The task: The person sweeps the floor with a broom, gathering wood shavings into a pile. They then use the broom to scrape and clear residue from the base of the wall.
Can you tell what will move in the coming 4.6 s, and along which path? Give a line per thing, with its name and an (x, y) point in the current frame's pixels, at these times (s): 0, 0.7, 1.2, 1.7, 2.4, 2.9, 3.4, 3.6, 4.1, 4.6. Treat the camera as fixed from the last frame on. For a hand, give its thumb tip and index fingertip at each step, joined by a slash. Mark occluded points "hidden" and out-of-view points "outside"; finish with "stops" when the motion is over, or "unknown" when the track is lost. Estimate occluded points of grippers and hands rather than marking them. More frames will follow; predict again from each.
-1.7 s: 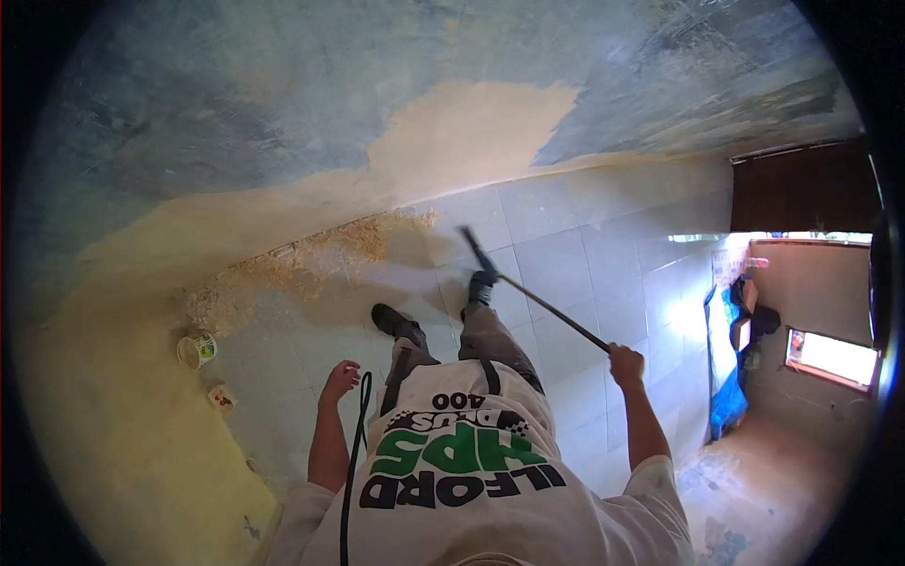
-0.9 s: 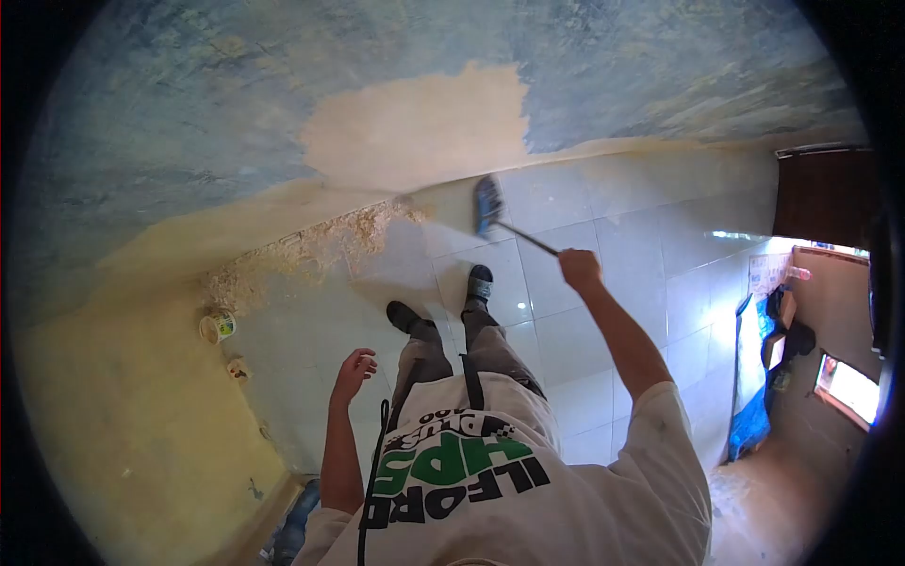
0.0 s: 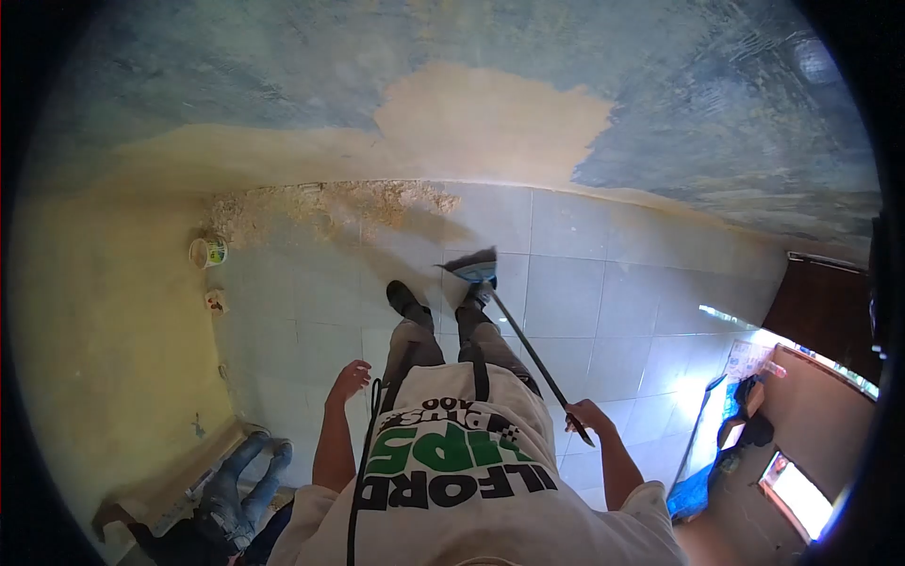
long-handled broom with blue head and dark bristles: (506, 314) (594, 261) (563, 259) (551, 273) (498, 242) (568, 265) (491, 248) (414, 241) (450, 296) (370, 276)
left hand: (364, 371)/(368, 369) (366, 352)/(370, 349) (363, 367)/(366, 364) (371, 348)/(374, 344) (359, 373)/(363, 370) (365, 371)/(368, 367) (348, 383)/(352, 378) (325, 383)/(330, 379) (271, 355)/(276, 353) (273, 373)/(278, 370)
right hand: (564, 401)/(566, 411) (629, 350)/(627, 345) (569, 317)/(565, 325) (604, 359)/(605, 345) (542, 309)/(541, 306) (610, 339)/(609, 328) (532, 281)/(532, 284) (463, 277)/(459, 275) (483, 382)/(487, 368) (407, 312)/(409, 312)

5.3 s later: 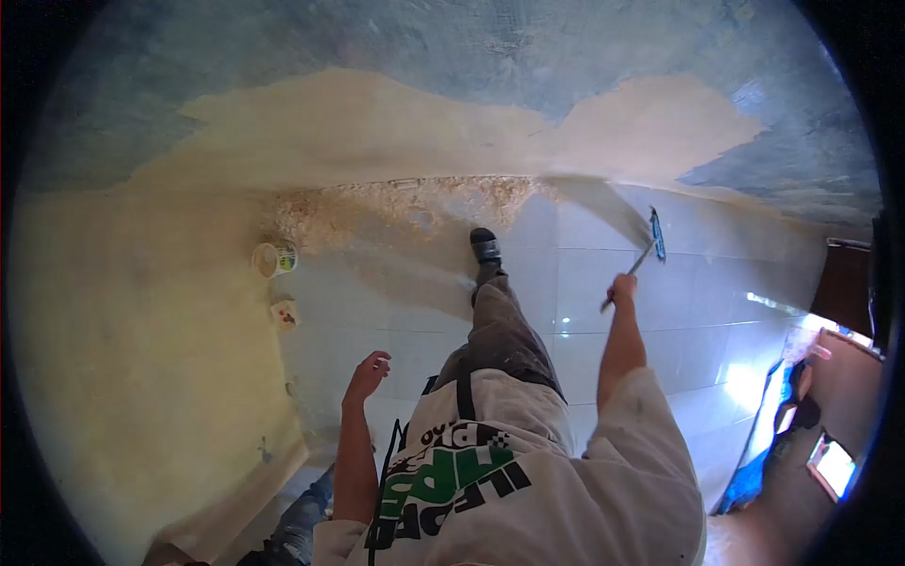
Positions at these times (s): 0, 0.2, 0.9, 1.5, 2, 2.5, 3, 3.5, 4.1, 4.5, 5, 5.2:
long-handled broom with blue head and dark bristles: (646, 250) (593, 232) (471, 200) (435, 229) (575, 264) (415, 230) (407, 238) (574, 214) (404, 217) (354, 224) (476, 202) (486, 193)
left hand: (386, 364)/(389, 360) (359, 369)/(362, 361) (338, 331)/(343, 327) (307, 330)/(313, 331) (306, 318)/(311, 314) (311, 347)/(316, 346) (315, 308)/(326, 307) (257, 408)/(289, 413) (136, 317)/(136, 298) (101, 338)/(98, 338) (221, 271)/(233, 246) (246, 306)/(248, 291)
right hand: (618, 278)/(616, 280) (555, 242)/(552, 246) (435, 233)/(435, 237) (479, 304)/(489, 287) (577, 312)/(578, 311) (444, 259)/(445, 263) (484, 302)/(480, 288) (557, 258)/(556, 259) (390, 272)/(395, 268) (372, 270)/(373, 265) (475, 260)/(480, 256) (467, 246)/(470, 246)

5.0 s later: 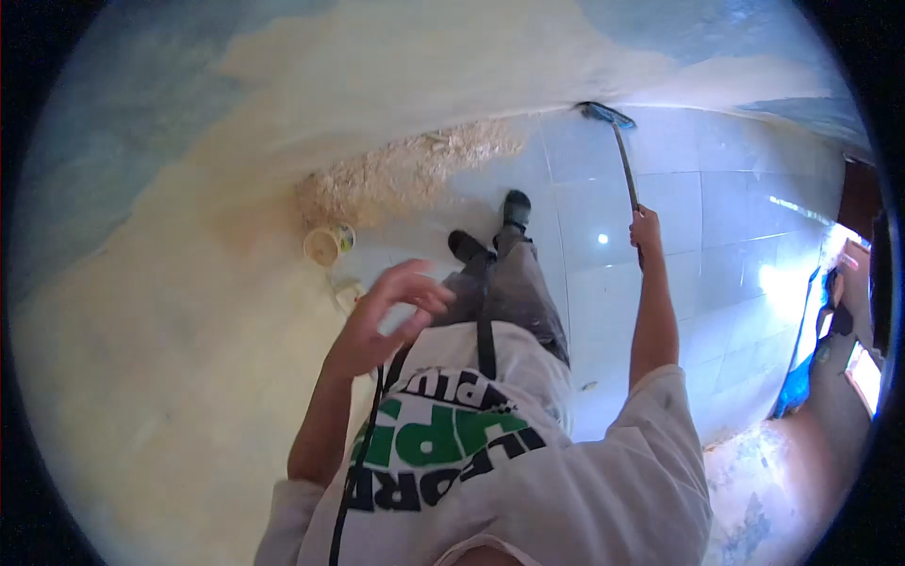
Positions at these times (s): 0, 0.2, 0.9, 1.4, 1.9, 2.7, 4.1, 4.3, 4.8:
long-handled broom with blue head and dark bristles: (621, 149) (621, 137) (523, 180) (686, 167) (480, 174) (661, 266) (825, 319) (829, 318) (862, 255)
left hand: (428, 318)/(430, 269) (374, 324)/(367, 303) (384, 289)/(388, 277) (379, 369)/(383, 359) (381, 338)/(384, 329) (409, 258)/(412, 254) (821, 301)/(821, 304) (835, 304)/(835, 306) (862, 263)/(862, 262)
right hand: (633, 211)/(632, 204) (613, 194)/(612, 193) (578, 257)/(573, 248) (664, 203)/(660, 206) (482, 239)/(482, 235) (638, 333)/(632, 330) (801, 322)/(796, 314) (815, 312)/(810, 307) (844, 252)/(841, 250)

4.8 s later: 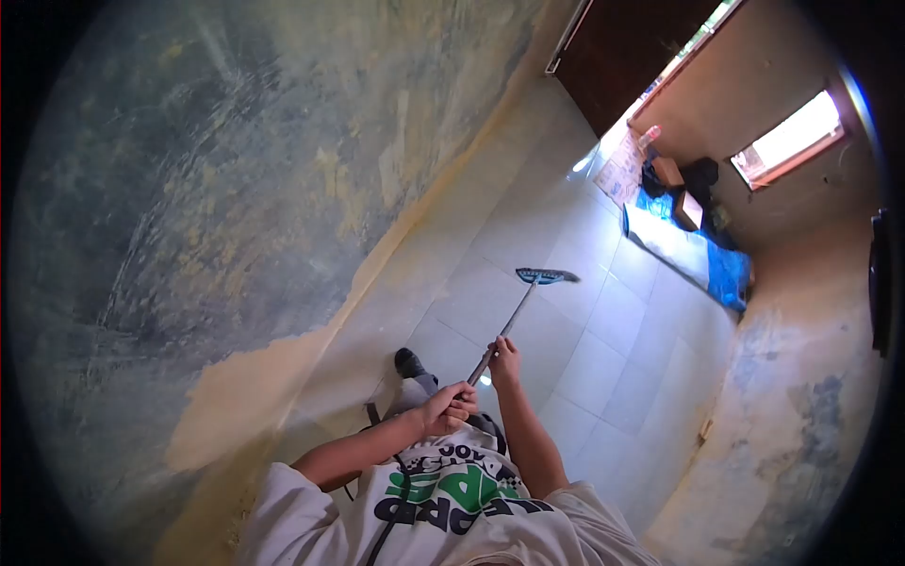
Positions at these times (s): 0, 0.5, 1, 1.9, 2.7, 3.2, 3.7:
long-handled broom with blue head and dark bristles: (523, 303) (553, 245) (561, 192) (434, 317) (456, 233) (397, 300) (436, 241)
left hand: (474, 388)/(462, 397) (506, 290)/(498, 298) (552, 240)/(548, 242) (466, 386)/(467, 392) (477, 298)/(476, 302) (425, 355)/(427, 361) (464, 313)/(460, 312)
right hand: (499, 337)/(498, 337) (532, 275)/(524, 280) (553, 222)/(559, 223) (474, 372)/(450, 363) (469, 279)/(466, 265) (412, 355)/(413, 335) (451, 303)/(456, 286)

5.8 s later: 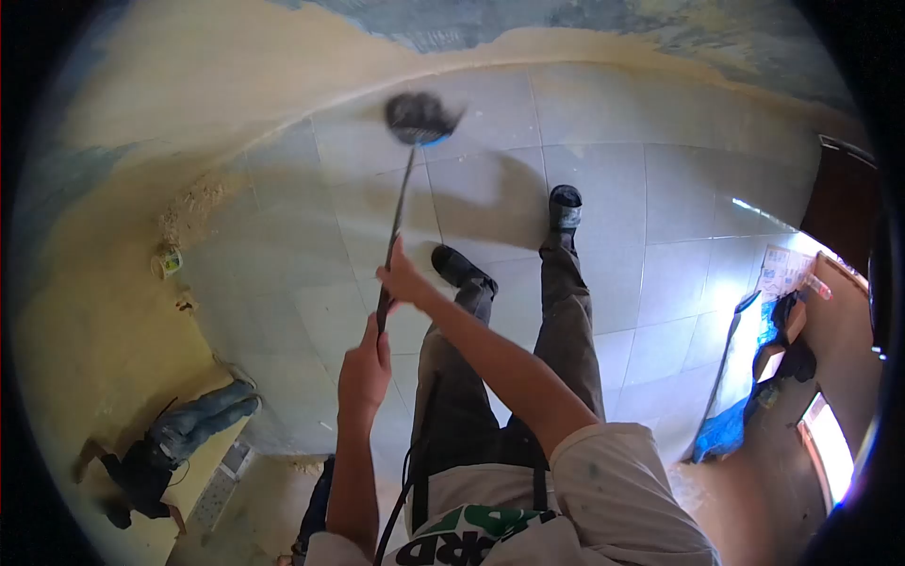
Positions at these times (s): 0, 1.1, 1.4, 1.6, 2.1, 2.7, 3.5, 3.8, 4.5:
long-handled broom with blue head and dark bristles: (406, 184) (500, 196) (333, 203) (259, 238) (317, 276) (232, 298) (230, 303) (168, 298) (332, 395)
left hand: (386, 341)/(377, 318) (392, 268)/(394, 289) (263, 313)/(277, 339) (233, 352)/(246, 374) (251, 353)/(256, 366) (206, 411)/(204, 415) (204, 389)/(198, 389) (167, 386)/(162, 386) (294, 408)/(290, 405)
right hand: (385, 280)/(400, 251) (460, 242)/(464, 247) (318, 254)/(339, 252) (269, 284)/(279, 278) (322, 299)/(326, 307) (225, 338)/(234, 332) (232, 314)/(242, 313) (176, 313)/(181, 308) (338, 383)/(340, 383)

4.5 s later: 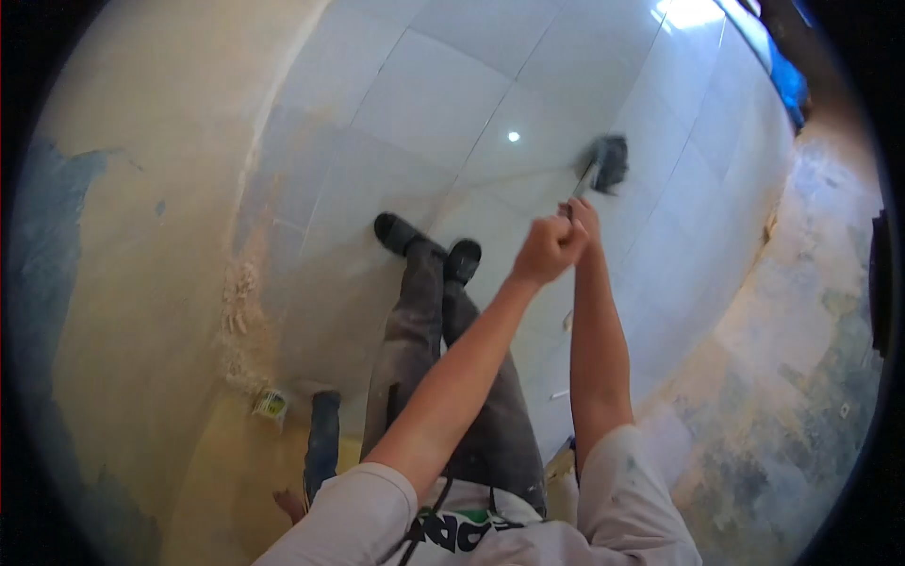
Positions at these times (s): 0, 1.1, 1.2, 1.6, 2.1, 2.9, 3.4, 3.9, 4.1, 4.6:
long-handled broom with blue head and dark bristles: (584, 183) (304, 326) (259, 348) (213, 436) (496, 335) (348, 386) (561, 301) (465, 412) (445, 435) (538, 420)
left hand: (573, 230)/(560, 245) (260, 443)/(265, 456) (245, 453)/(249, 466) (248, 508)/(247, 515) (422, 489)/(407, 487) (442, 519)/(412, 516) (489, 447)/(477, 447) (441, 507)/(426, 495) (438, 519)/(429, 508) (448, 505)/(448, 497)
right hand: (567, 199)/(567, 199) (307, 354)/(333, 323) (273, 373)/(292, 343) (234, 439)/(238, 417) (460, 338)/(476, 312) (334, 400)/(326, 395) (511, 307)/(529, 288) (432, 404)/(430, 407) (417, 414)/(413, 415) (503, 410)/(504, 404)

